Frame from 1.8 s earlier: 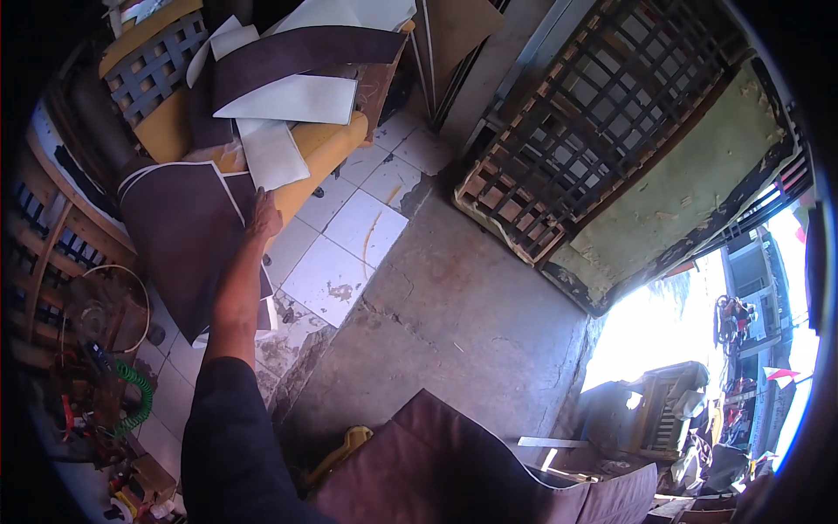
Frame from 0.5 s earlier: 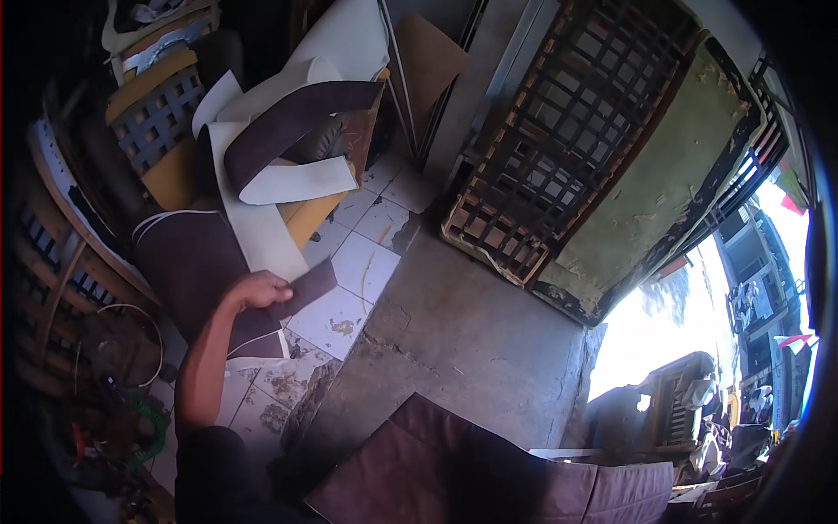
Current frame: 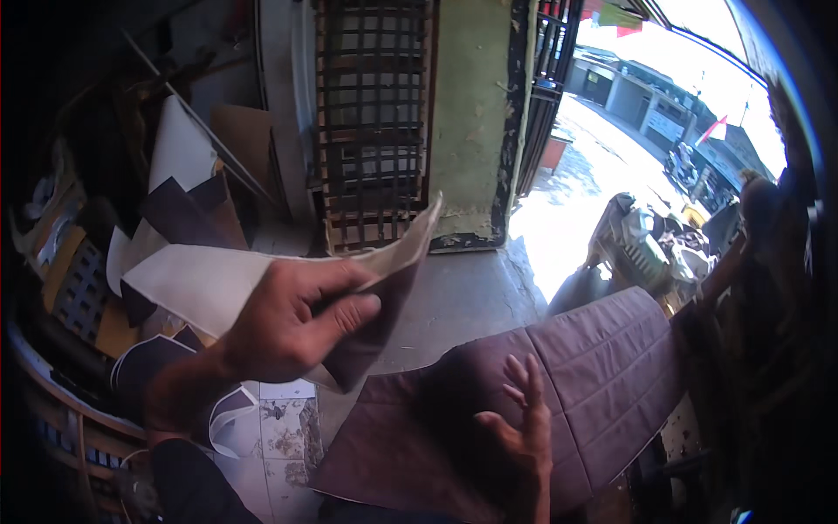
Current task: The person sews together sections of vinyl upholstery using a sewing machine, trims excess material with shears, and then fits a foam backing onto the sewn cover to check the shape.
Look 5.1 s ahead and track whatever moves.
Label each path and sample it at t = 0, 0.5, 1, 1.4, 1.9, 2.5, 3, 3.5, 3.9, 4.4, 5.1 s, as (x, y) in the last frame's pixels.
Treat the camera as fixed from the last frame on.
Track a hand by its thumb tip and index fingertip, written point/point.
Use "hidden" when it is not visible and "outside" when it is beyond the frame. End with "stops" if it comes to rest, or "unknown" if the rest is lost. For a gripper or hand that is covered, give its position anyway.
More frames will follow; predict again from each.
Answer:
cream-backed vinyl strip: (216, 286) (640, 424) (613, 436) (604, 459) (609, 442) (630, 446) (637, 454) (637, 447) (643, 445) (641, 444) (628, 454)
maroon quilted vinyl cover: (537, 400) (537, 400) (537, 400) (605, 377) (581, 367) (587, 363) stops
left hand: (369, 298)/(377, 294) (713, 350)/(716, 321) (628, 397)/(636, 377) (578, 438)/(589, 407) (578, 405)/(575, 402) (664, 414)/(660, 406) (663, 415)/(661, 407) (665, 416)/(663, 411) stops
right hand: (504, 417)/(539, 364) (582, 439)/(575, 426) (585, 463)/(579, 453) (582, 481)/(584, 473) (615, 449)/(627, 445) (611, 464)/(627, 460) (619, 481)/(628, 468) (608, 469)/(619, 457) (607, 474)/(617, 461) stops

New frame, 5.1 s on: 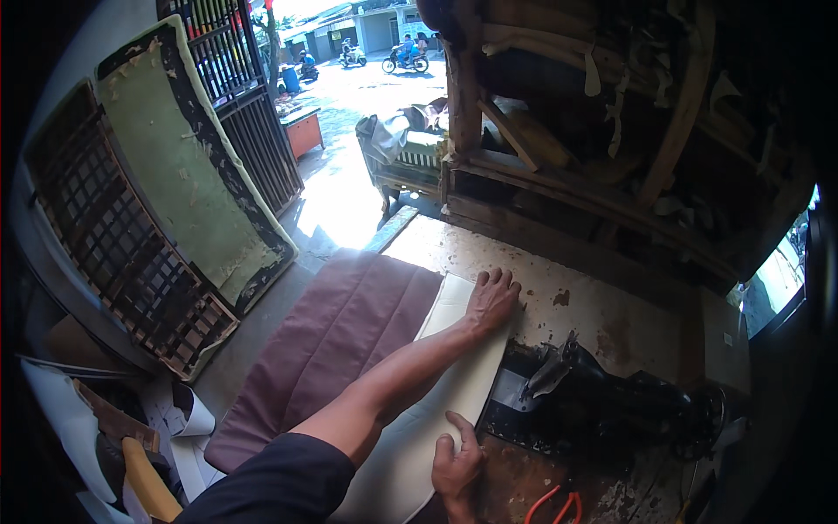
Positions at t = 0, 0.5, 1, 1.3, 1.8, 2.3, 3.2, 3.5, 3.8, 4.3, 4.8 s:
cream-backed vinyl strip: (432, 413) (450, 424) (381, 476) (383, 465) (387, 445) (392, 423) (423, 392) (398, 453) (401, 486) (419, 484) (423, 477)
maroon quilted vinyl cover: (334, 347) (334, 347) (334, 347) (334, 347) (334, 347) (334, 347) (348, 326) (335, 366) (328, 391) stops
left hand: (511, 295)/(510, 288) (531, 330)/(525, 309) (384, 416)/(382, 397) (285, 442)/(259, 421) (305, 453)/(276, 431) (269, 435)/(257, 411) (500, 317)/(513, 301) (489, 386)/(506, 366) (490, 426)/(512, 404) (500, 416)/(521, 395) (494, 414)/(518, 389)
right hand: (446, 436)/(450, 415) (463, 413)/(487, 380) (447, 403)/(457, 369) (411, 400)/(420, 361) (383, 400)/(388, 360) (422, 394)/(445, 363) (405, 431)/(431, 402) (381, 508)/(422, 499) outside/(403, 518) outside/(417, 515) outside/(416, 515)

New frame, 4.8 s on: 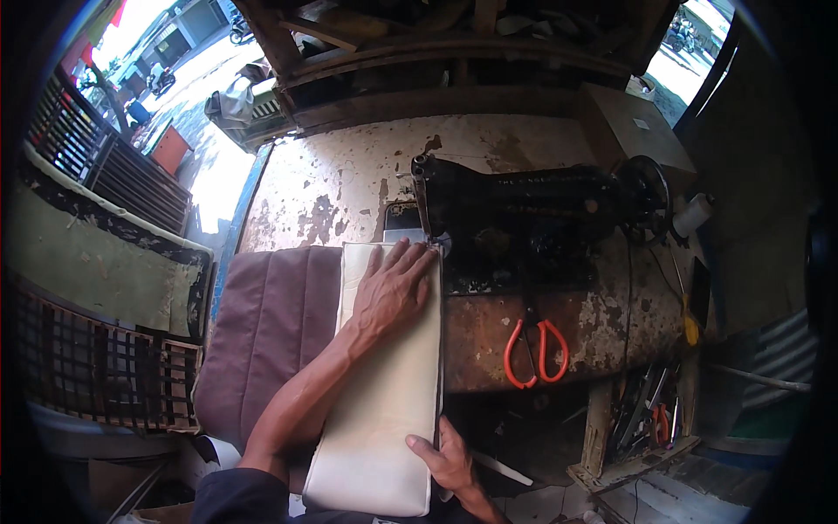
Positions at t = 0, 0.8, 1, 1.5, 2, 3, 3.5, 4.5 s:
cream-backed vinyl strip: (389, 376) (378, 383) (370, 383) (395, 381) (405, 382) (393, 379) (398, 373) hidden
maroon quilted vinyl cover: (275, 338) (268, 321) (262, 323) (274, 351) (285, 342) (282, 337) (287, 338) hidden
left hand: (422, 282)/(432, 247) (415, 263)/(429, 238) (408, 261)/(422, 237) (435, 263)/(438, 236) (447, 263)/(449, 237) (435, 280)/(437, 245) (438, 288)/(440, 251) unknown
right hand: (409, 438)/(412, 419) (397, 427)/(419, 405) (393, 420)/(413, 403) (415, 419)/(422, 402) (425, 418)/(431, 402) (417, 438)/(430, 427) (455, 183)/(446, 174) (457, 197)/(456, 182)

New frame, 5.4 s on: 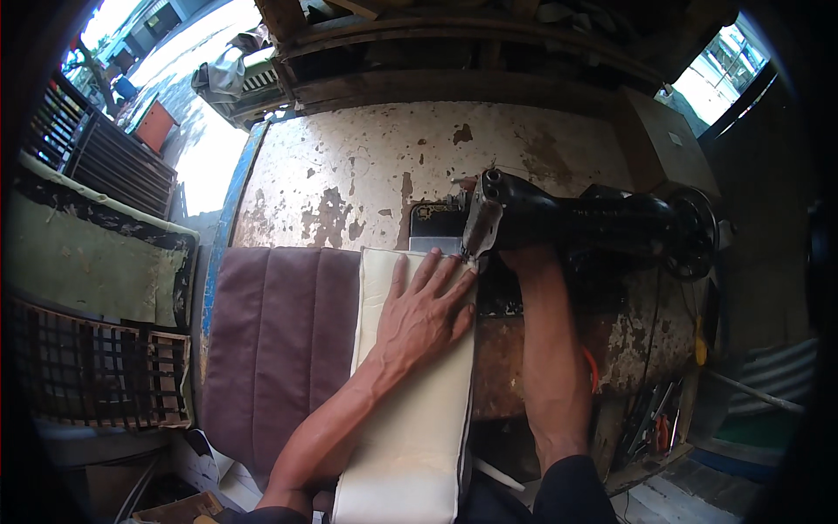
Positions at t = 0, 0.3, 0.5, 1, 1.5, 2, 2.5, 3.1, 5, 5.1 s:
cream-backed vinyl strip: (419, 397) (420, 395) (413, 393) (410, 399) (408, 407) (407, 409) (405, 404) (405, 385) (407, 369) (400, 366)
maroon quilted vinyl cover: (285, 347) (288, 347) (284, 347) (289, 358) (283, 364) (281, 361) (281, 350) (289, 328) (295, 312) (292, 305)
left hand: (467, 310)/(472, 270) (463, 304)/(468, 264) (461, 301)/(466, 262) (451, 313)/(460, 276) (448, 327)/(455, 289) (448, 351)/(457, 312) (447, 350)/(458, 309) (450, 326)/(458, 284) (442, 275)/(440, 247) (428, 305)/(433, 272)
right hand: (484, 202)/(477, 186) (482, 216)/(476, 193) (481, 219)/(478, 193) (442, 433)/(465, 419) (439, 440)/(453, 438) (441, 444)/(443, 437) (436, 455)/(434, 459) (439, 435)/(440, 448) (423, 469)/(455, 445) (420, 477)/(426, 469)

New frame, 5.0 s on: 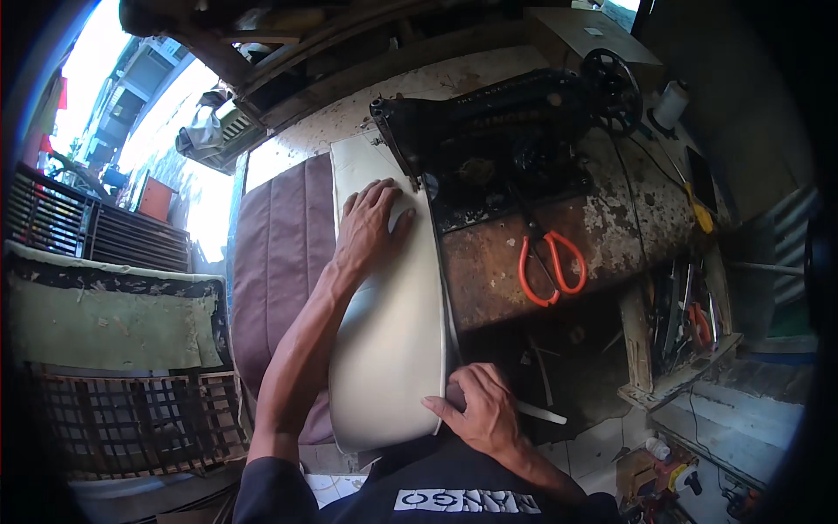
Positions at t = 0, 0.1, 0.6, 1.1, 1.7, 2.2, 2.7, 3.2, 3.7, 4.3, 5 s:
cream-backed vinyl strip: (393, 299) (389, 300) (393, 299) (397, 313) (399, 312) (400, 299) (393, 285) (391, 267) (391, 250) (386, 231) (382, 228)
maroon quilted vinyl cover: (285, 269) (284, 268) (281, 284) (285, 276) (287, 273) (280, 277) (281, 260) (285, 231) (289, 208) (295, 182) (281, 193)
left hand: (408, 214)/(399, 191) (403, 243)/(400, 213) (404, 256)/(403, 221) (423, 291)/(436, 260) unknown
right hand: (433, 397)/(458, 366) (436, 412)/(446, 406) (455, 357)/(454, 354) (439, 381)/(448, 382) (445, 363)/(457, 362) (447, 391)/(459, 393) (444, 389)/(461, 398) (442, 372)/(452, 382) (435, 343)/(448, 356) (428, 309)/(441, 321) (427, 286)/(438, 287)

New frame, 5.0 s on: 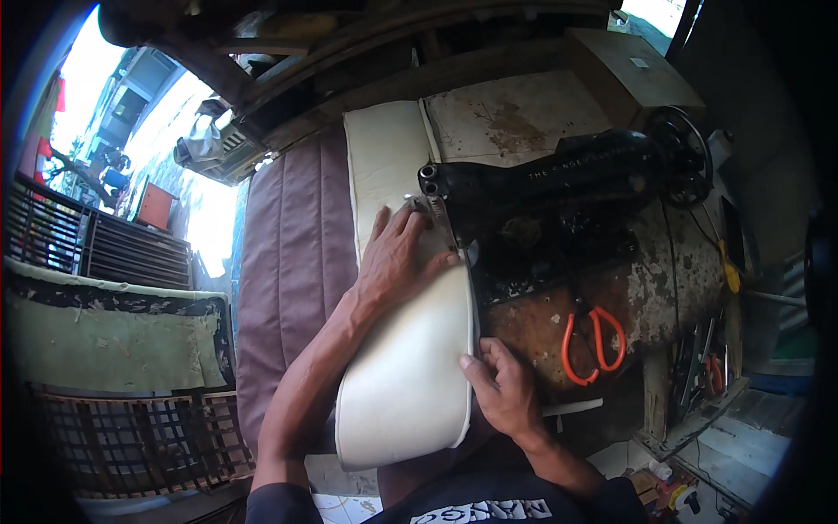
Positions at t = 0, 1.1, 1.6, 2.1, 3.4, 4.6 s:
cream-backed vinyl strip: (412, 291) (422, 355) (417, 352) (422, 338) (419, 335) (422, 324)
maroon quilted vinyl cover: (299, 269) (296, 368) (296, 368) (313, 323) (320, 325) (319, 316)
left hand: (451, 264)/(426, 217) (394, 461)/(403, 436) (454, 346)/(452, 309) (445, 320)/(448, 285) unknown
right hand: (464, 361)/(473, 358) (488, 450)/(498, 429) (454, 450)/(470, 445) (458, 453)/(473, 449) (473, 438)/(484, 448) (475, 447)/(496, 450)

